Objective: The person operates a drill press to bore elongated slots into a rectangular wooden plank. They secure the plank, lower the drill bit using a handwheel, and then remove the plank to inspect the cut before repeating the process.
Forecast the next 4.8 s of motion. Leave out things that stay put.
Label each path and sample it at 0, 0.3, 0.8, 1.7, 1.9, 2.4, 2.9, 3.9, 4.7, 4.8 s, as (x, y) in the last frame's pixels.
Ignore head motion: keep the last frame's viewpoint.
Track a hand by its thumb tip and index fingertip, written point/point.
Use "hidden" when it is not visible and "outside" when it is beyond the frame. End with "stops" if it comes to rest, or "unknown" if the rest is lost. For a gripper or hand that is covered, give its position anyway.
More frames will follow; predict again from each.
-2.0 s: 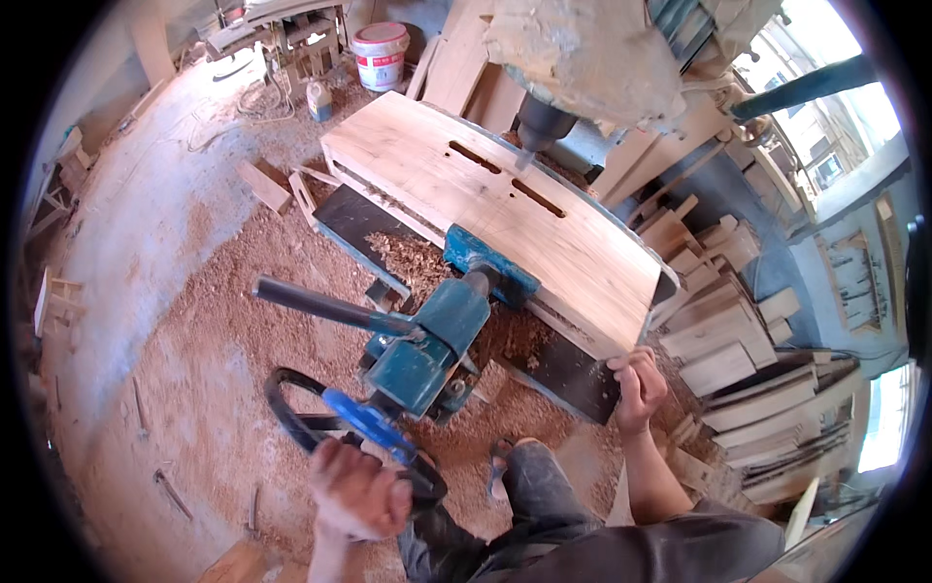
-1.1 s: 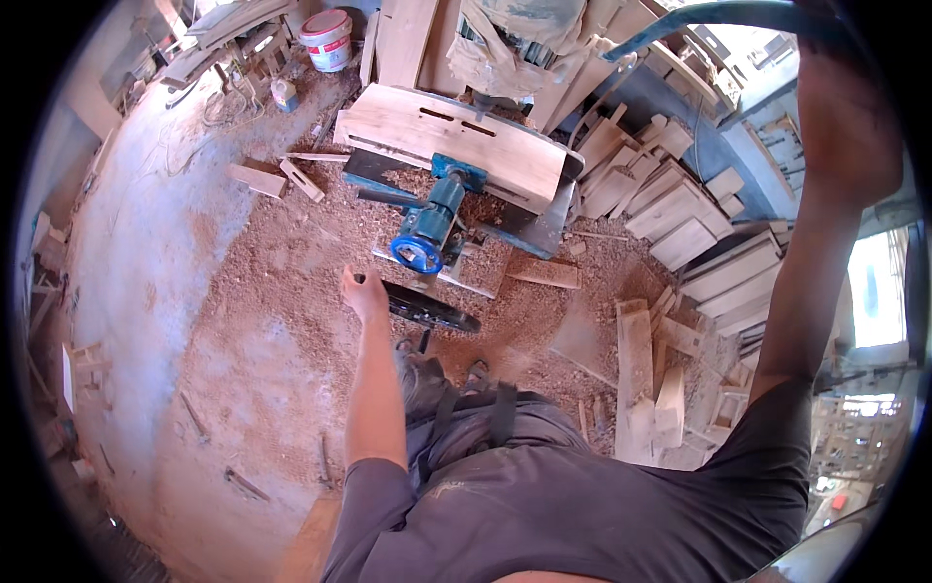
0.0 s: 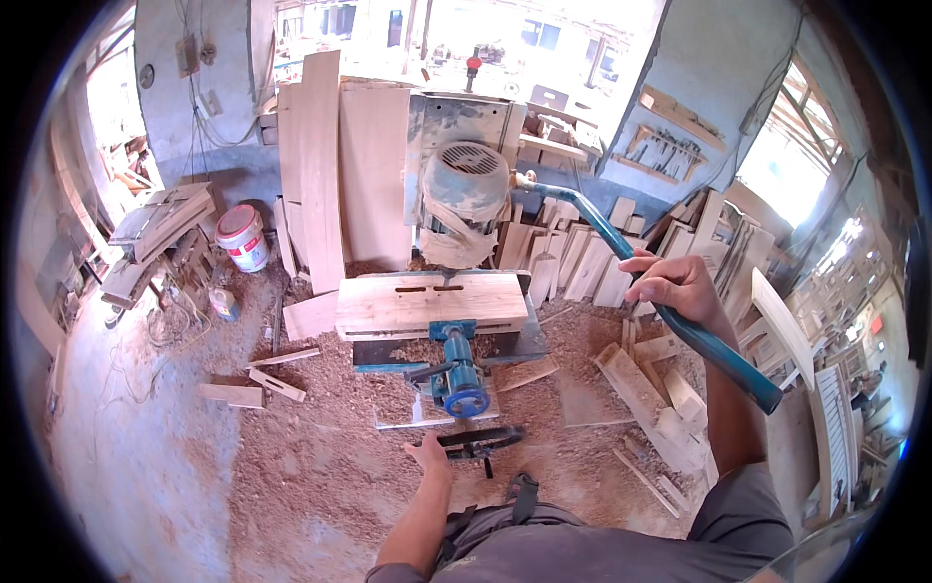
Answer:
black handwheel: (475, 442) (478, 444) (465, 449) (453, 447) (455, 445) (466, 444) (464, 449) (456, 473) (462, 495) (469, 491)
long teal feed lever: (645, 274) (643, 286) (649, 270) (635, 248) (627, 248) (499, 169) stops
left hand: (429, 433)/(405, 440) (431, 436)/(405, 443) (429, 439)/(402, 446) (448, 447)/(419, 454) (444, 445)/(417, 453) (434, 437)/(408, 442) (412, 444)/(401, 444) (439, 481)/(421, 474) (430, 500)/(418, 495) (434, 495)/(424, 489)
right hand: (638, 288)/(632, 292) (644, 293)/(635, 301) (667, 286)/(657, 307) (735, 259)/(735, 287) (713, 270)/(713, 296) (720, 256)/(705, 250) (615, 399)/(610, 397) (441, 397)/(439, 398) (454, 399)/(454, 403) (452, 390)/(452, 394)

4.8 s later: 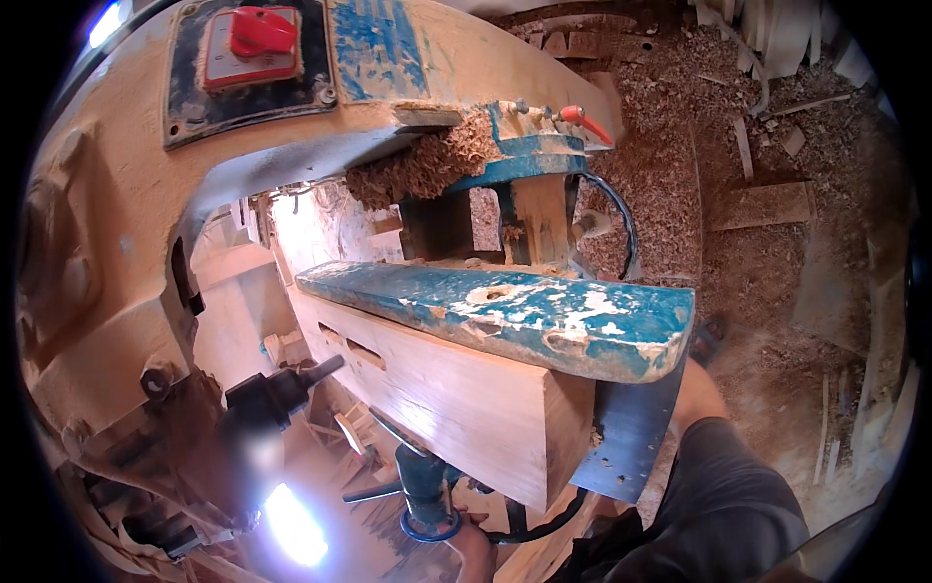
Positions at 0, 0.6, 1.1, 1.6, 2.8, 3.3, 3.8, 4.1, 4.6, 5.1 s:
black handwheel: (521, 503) (516, 489) (512, 475) (515, 481) (518, 479) (552, 442) (566, 424) (577, 445) (555, 469) (581, 449)
left hand: (465, 510)/(457, 504) (463, 510)/(455, 503) (462, 499)/(451, 492) (468, 504)/(454, 498) (454, 479)/(446, 470) (484, 410)/(484, 408) (519, 401)/(524, 388) (514, 410)/(523, 407) (506, 426)/(506, 417) (527, 406)/(533, 404)
right hand: (612, 280)/(613, 284) (643, 188)/(645, 151) (617, 140)/(580, 89) (565, 81)/(567, 90) (751, 355)/(751, 351) (706, 561)/(707, 553) unknown

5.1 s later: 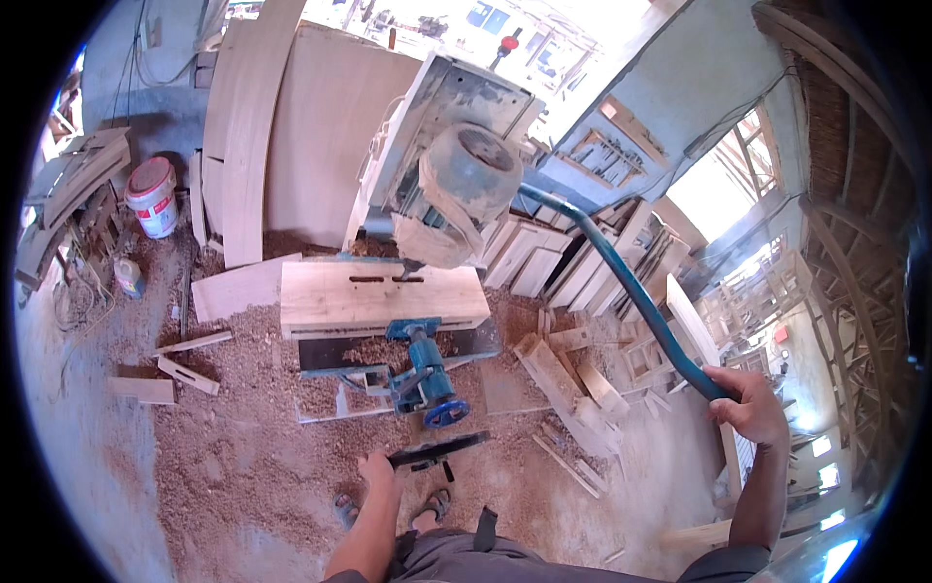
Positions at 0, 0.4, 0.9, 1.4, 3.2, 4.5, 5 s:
black handwheel: (437, 450) (442, 456) (446, 456) (432, 458) (443, 478) (438, 478) (433, 473)
long teal feed lever: (633, 287) (636, 293) (640, 307) (667, 287) hidden (728, 270) (648, 276)
left hand: (380, 451)/(383, 449) (384, 455)/(386, 453) (387, 458)/(388, 456) (372, 460)/(367, 459) (382, 476)/(380, 471) (394, 483)/(376, 480) (380, 477)/(369, 470)
right hand: (718, 412)/(706, 375) (715, 415)/(709, 380) (733, 391)/(730, 361) (781, 341)/(777, 312) unknown

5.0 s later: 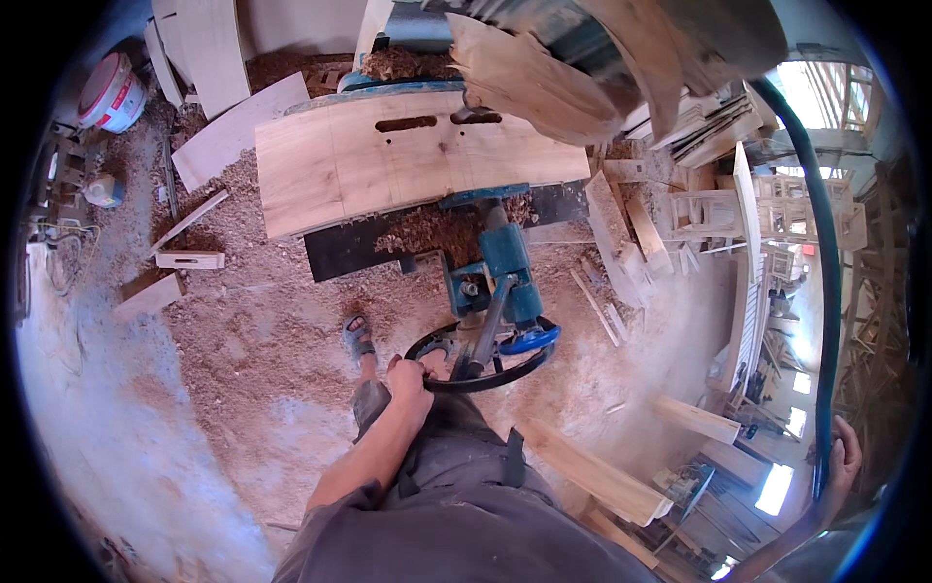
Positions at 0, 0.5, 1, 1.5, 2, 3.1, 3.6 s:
long teal feed lever: (829, 255) (811, 248) (804, 230) (789, 238) (788, 235) (780, 256) (775, 271)
slotted rectangular wooden plank: (422, 157) (422, 157) (422, 157) (422, 157) (416, 154) (406, 156) (391, 152)
right hand: (837, 439)/(833, 418) (823, 450)/(831, 426) (813, 459)/(820, 432) (796, 451)/(803, 429) (801, 438)/(805, 419) (797, 441)/(804, 419) (787, 446)/(793, 424)

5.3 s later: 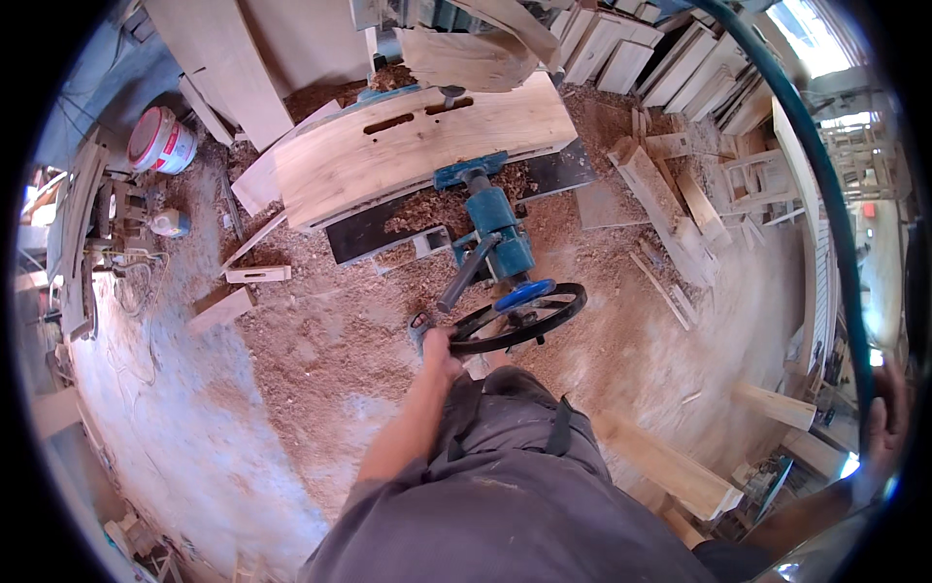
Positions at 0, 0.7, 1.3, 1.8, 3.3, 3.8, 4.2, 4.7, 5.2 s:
black handwheel: (514, 318) (505, 319) (501, 322) (508, 322) (526, 317) (527, 314) (510, 307) (501, 310) (495, 311)
long teal feed lever: (826, 175) (751, 152) (689, 154) (641, 149) (674, 152) (676, 149) (623, 142) (596, 142) (593, 144)
slotted rectangular wooden plank: (428, 143) (426, 140) (427, 144) (427, 144) (420, 152) (420, 150) (403, 140) (416, 133) (414, 134)
left hand: (456, 330)/(450, 320) (450, 335)/(439, 326) (456, 338)/(437, 320) (455, 338)/(446, 327) (466, 334)/(457, 323) (465, 331)/(460, 325) (445, 323)/(440, 320) (443, 323)/(437, 319) (429, 325)/(425, 320)
right hand: (866, 401)/(880, 360) (776, 417)/(794, 363) (691, 384)/(697, 371) (628, 345)/(634, 335) (664, 346)/(668, 337) (675, 342)/(679, 338) (632, 325)/(637, 314) (610, 334)/(614, 319) (605, 334)/(610, 320)

